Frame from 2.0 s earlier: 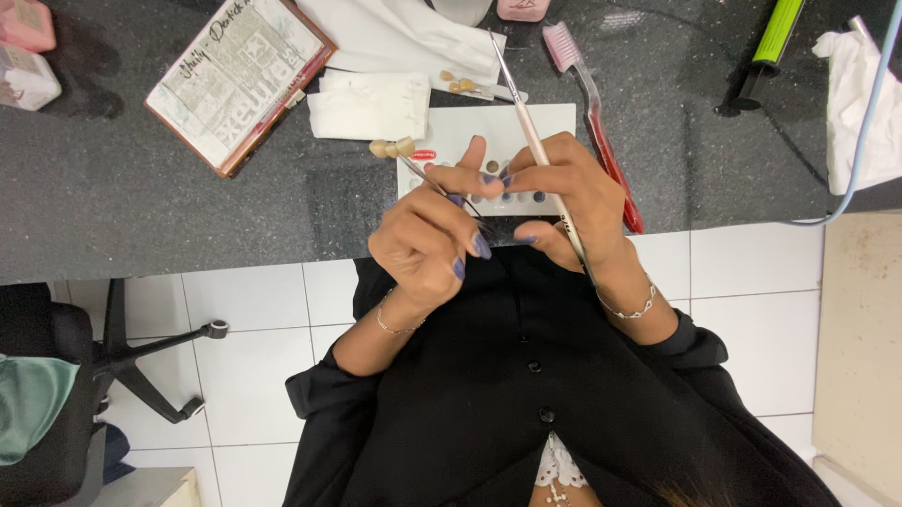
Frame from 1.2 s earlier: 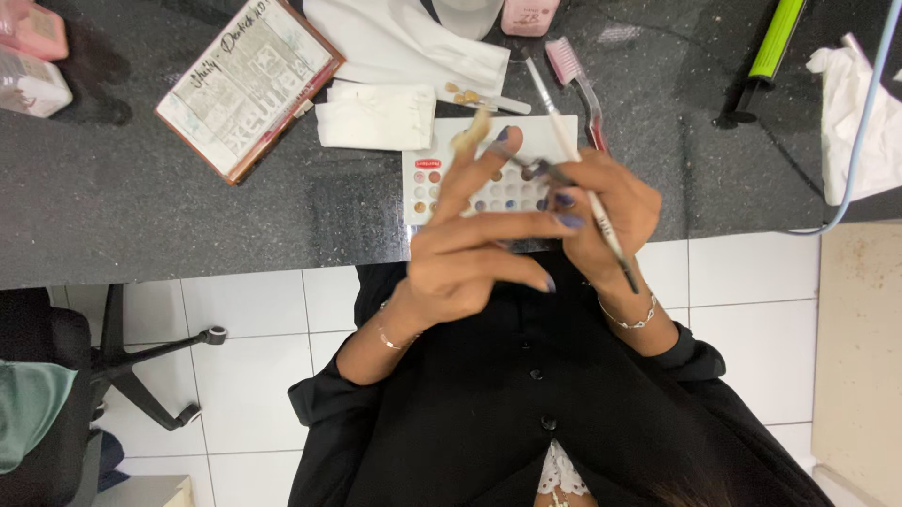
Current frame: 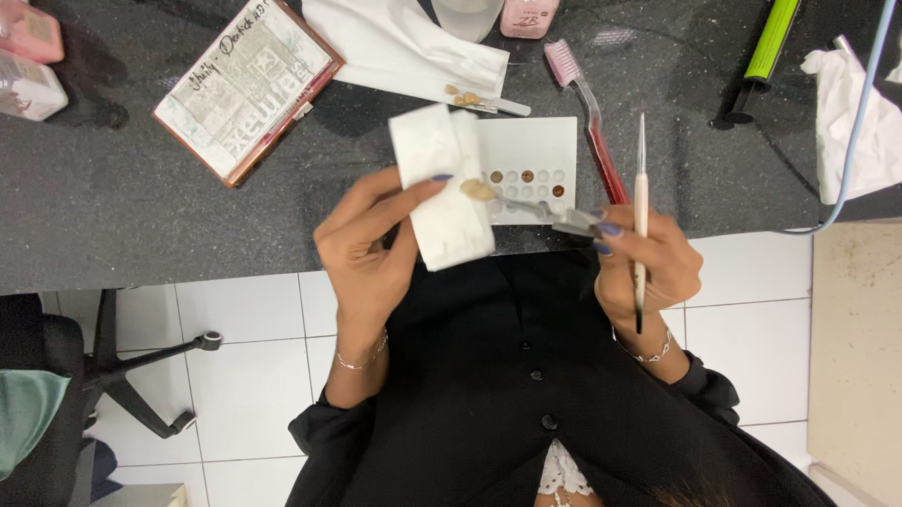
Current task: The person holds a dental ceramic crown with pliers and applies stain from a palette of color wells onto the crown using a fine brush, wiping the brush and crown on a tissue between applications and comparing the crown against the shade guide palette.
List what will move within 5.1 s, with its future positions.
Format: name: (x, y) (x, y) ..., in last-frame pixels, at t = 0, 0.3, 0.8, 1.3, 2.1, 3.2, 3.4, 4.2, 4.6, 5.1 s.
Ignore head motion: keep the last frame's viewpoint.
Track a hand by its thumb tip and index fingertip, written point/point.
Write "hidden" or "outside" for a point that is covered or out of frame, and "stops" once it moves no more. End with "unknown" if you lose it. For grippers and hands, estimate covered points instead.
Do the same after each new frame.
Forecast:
ceramic dental crown bridge: (476, 189) (471, 216) (467, 210) (489, 198) (500, 185) (459, 155) (456, 158) (467, 196) (481, 206) (483, 207)
metal locking tweezers: (561, 217) (557, 235) (554, 224) (570, 212) (576, 214) (556, 182) (557, 190) (603, 237) (579, 237) (574, 247)
fine white-handled brush: (641, 223) (632, 242) (620, 236) (642, 222) (647, 221) (651, 183) (639, 195) (670, 221) (674, 238) (672, 253)
folded white tissue: (443, 186) (474, 204) (481, 206) (483, 202) (471, 192) (477, 159) (478, 159) (493, 217) (508, 221) (511, 217)
left hand: (416, 205)/(432, 179) (443, 227)/(440, 173) (465, 226)/(441, 160) (457, 217)/(421, 152) (445, 206)/(414, 147) (456, 171)/(433, 121) (458, 170)/(458, 142) (474, 212)/(465, 179) (476, 207)/(478, 189) (477, 208)/(485, 192)
right hand: (606, 227)/(609, 227) (597, 236)/(596, 244) (579, 228)/(584, 230) (604, 221)/(611, 220) (619, 222)/(617, 210) (607, 190)/(617, 179) (584, 205)/(607, 183) (631, 244)/(634, 227) (619, 260)/(659, 258) (615, 270)/(658, 283)

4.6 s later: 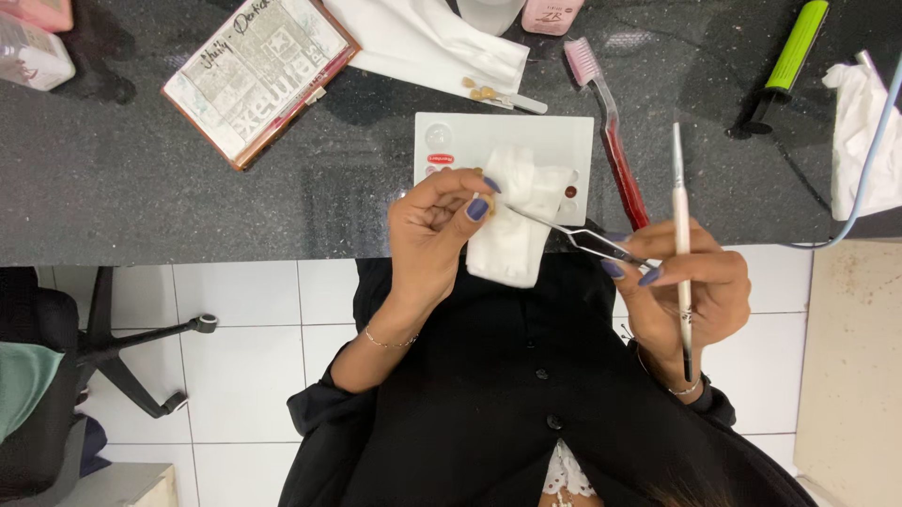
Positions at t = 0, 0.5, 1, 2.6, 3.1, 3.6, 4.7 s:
ceramic dental crown bridge: (489, 204) (491, 205) (496, 214) hidden hidden outside outside
metal locking tweezers: (586, 241) (580, 251) (584, 251) hidden outside outside outside
fine white-handled brush: (682, 246) (678, 262) (679, 259) hidden outside outside outside
folded white tissue: (517, 221) (520, 217) (523, 217) (556, 234) (523, 202) (525, 221) (461, 182)
left hand: (484, 204)/(487, 187) (485, 206)/(494, 191) (491, 216)/(489, 198) (521, 235)/(545, 194) (501, 203)/(520, 172) (506, 211)/(514, 162) (450, 154)/(454, 129)
right hand: (625, 266)/(666, 266) (620, 276)/(663, 291) (619, 271)/(661, 286) unknown

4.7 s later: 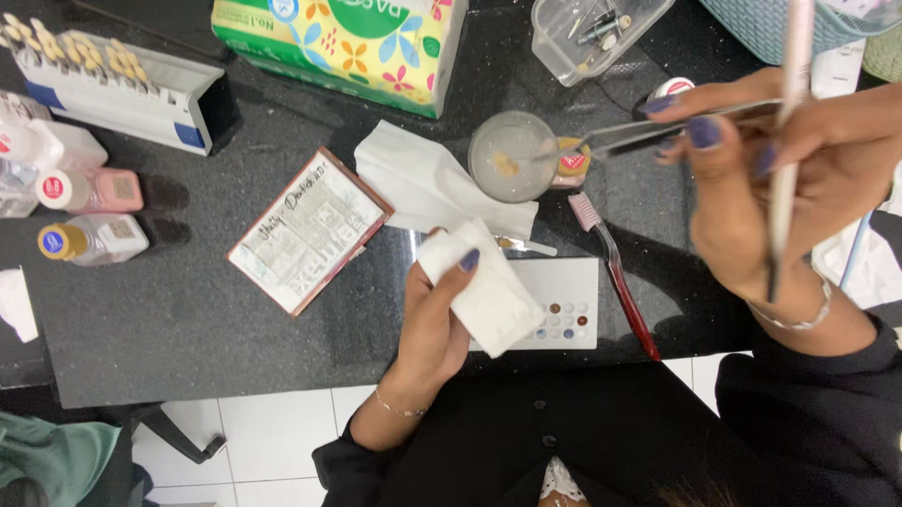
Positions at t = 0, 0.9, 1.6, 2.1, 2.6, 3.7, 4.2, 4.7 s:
ceramic dental crown bridge: (505, 165) hidden hidden (519, 274) (537, 290) hidden (505, 294) (498, 301)
metal locking tweezers: (634, 135) (572, 311) (585, 334) (591, 322) (606, 323) (590, 330) (621, 342) (611, 361)
fine white-handled brush: (789, 120) (686, 316) (633, 338) (645, 333) (664, 327) (645, 335) (688, 348) (690, 364)
folded white tissue: (482, 286) (496, 296) (525, 309) (528, 293) (514, 285) (539, 287) (500, 275) (491, 284)
left hand: (470, 264)/(471, 235) (470, 285)/(464, 264) (498, 303)/(493, 275) (498, 309)/(493, 258) (492, 302)/(490, 257) (529, 323)/(535, 276) (489, 302)/(506, 270) (487, 303)/(509, 283)
right hand: (705, 125)/(741, 139) (633, 326)/(678, 333) (588, 344)/(622, 351) (597, 339)/(634, 347) (622, 335)/(659, 339) (602, 344)/(640, 350) (634, 358)/(678, 366) (633, 378)/(665, 400)

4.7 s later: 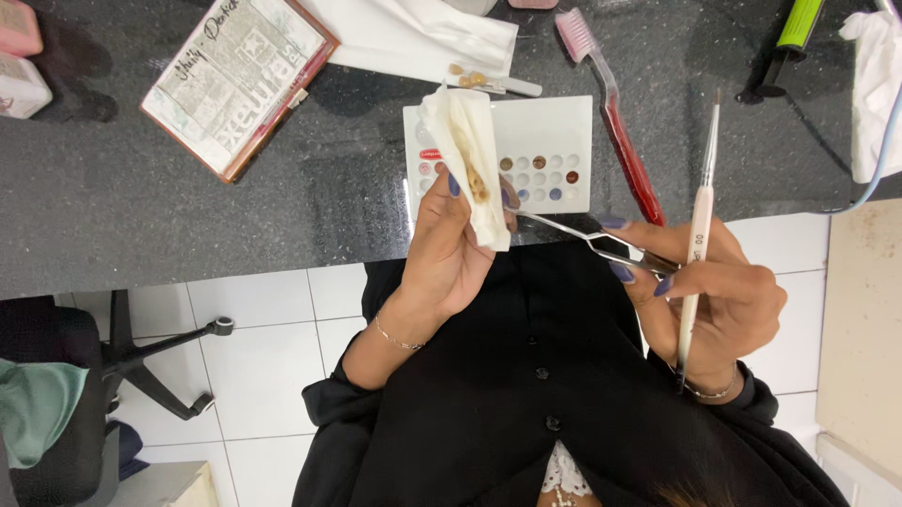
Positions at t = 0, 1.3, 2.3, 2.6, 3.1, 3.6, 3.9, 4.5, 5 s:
ceramic dental crown bridge: (476, 186) (496, 182) (517, 201) (499, 197) (514, 212) (513, 175) (516, 184) (500, 214) (507, 193)
metal locking tweezers: (606, 245) (606, 236) (608, 245) (620, 247) (612, 248) (605, 218) (596, 223) (579, 243) (591, 229)
fine white-handled brush: (699, 237) (699, 229) (699, 235) (724, 235) (708, 235) (686, 208) (674, 220) (652, 236) (656, 213)
folded white tissue: (468, 165) (494, 166) (518, 187) (498, 187) (513, 196) (510, 189) (513, 192) (500, 199) (497, 201)
left hand: (463, 187)/(489, 165) (462, 183)/(506, 187) (479, 206)/(521, 201) (469, 206)/(509, 193) (479, 215)/(516, 201) (482, 205)/(517, 184) (492, 211)/(512, 183) (486, 223)/(487, 208) (499, 222)/(499, 185)
right hand: (631, 262)/(669, 282) (630, 252)/(674, 265) (647, 267)/(703, 265) (658, 271)/(726, 266) (648, 273)/(716, 266) (626, 232)/(684, 234) (612, 240)/(656, 257) (598, 258)/(640, 280) (613, 241)/(660, 232)

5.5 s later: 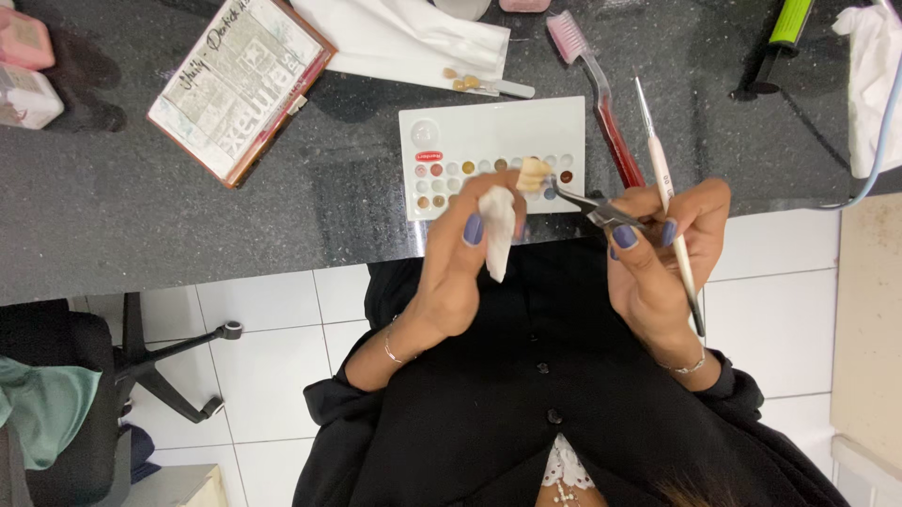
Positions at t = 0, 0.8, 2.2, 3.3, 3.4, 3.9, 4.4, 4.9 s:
ceramic dental crown bridge: (533, 175) (550, 176) (521, 154) (512, 173) (513, 177) (577, 140) (686, 46) (686, 46)
metal locking tweezers: (603, 213) (611, 218) (584, 213) (580, 223) (580, 224) (688, 128) (670, 71) (676, 45)
fine white-handled brush: (668, 204) (674, 205) (650, 218) (641, 227) (640, 228) (742, 164) (699, 119) (741, 85)
folded white tissue: (496, 228) (500, 232) (500, 247) (487, 245) (486, 243) (439, 206) (349, 138) (365, 120)
left hand: (490, 217)/(523, 190) (514, 228)/(520, 194) (514, 191)/(524, 174) (486, 187)/(494, 172) (483, 191)/(487, 172) (420, 158)/(435, 146) (359, 146)/(348, 115) (340, 146)/(331, 82)
right hand: (626, 232)/(670, 230) (629, 239)/(673, 234) (589, 236)/(636, 246) (585, 245)/(626, 249) (584, 246)/(625, 249) (676, 157)/(701, 169) (667, 110)/(678, 116) (719, 74)/(747, 63)

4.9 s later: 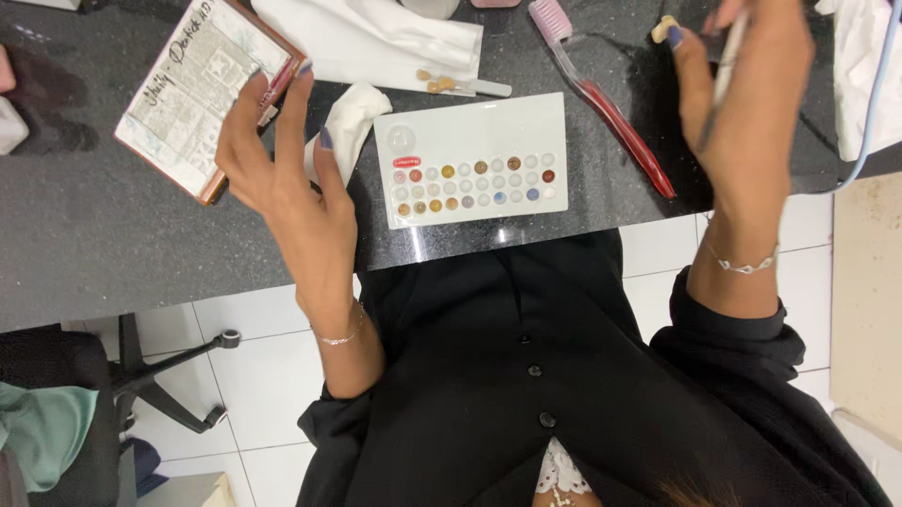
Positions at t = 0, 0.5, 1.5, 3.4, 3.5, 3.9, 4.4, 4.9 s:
ceramic dental crown bridge: (662, 28) (644, 36) hidden hidden hidden hidden hidden hidden
metal locking tweezers: (656, 34) (662, 5) (639, 52) (614, 80) stops
fine white-handled brush: (726, 70) (680, 74) (692, 87) hidden hidden (557, 57) (570, 71) (546, 56)
left hand: (320, 153)/(306, 90) (496, 216)/(522, 186) (464, 180)/(451, 165) (368, 163)/(366, 152) (370, 161)/(368, 150) (372, 160)/(368, 148) (375, 161)/(371, 149) (374, 161)/(357, 139)
right hand: (703, 60)/(730, 48) (660, 48)/(681, 38) (668, 96)/(654, 91) unknown

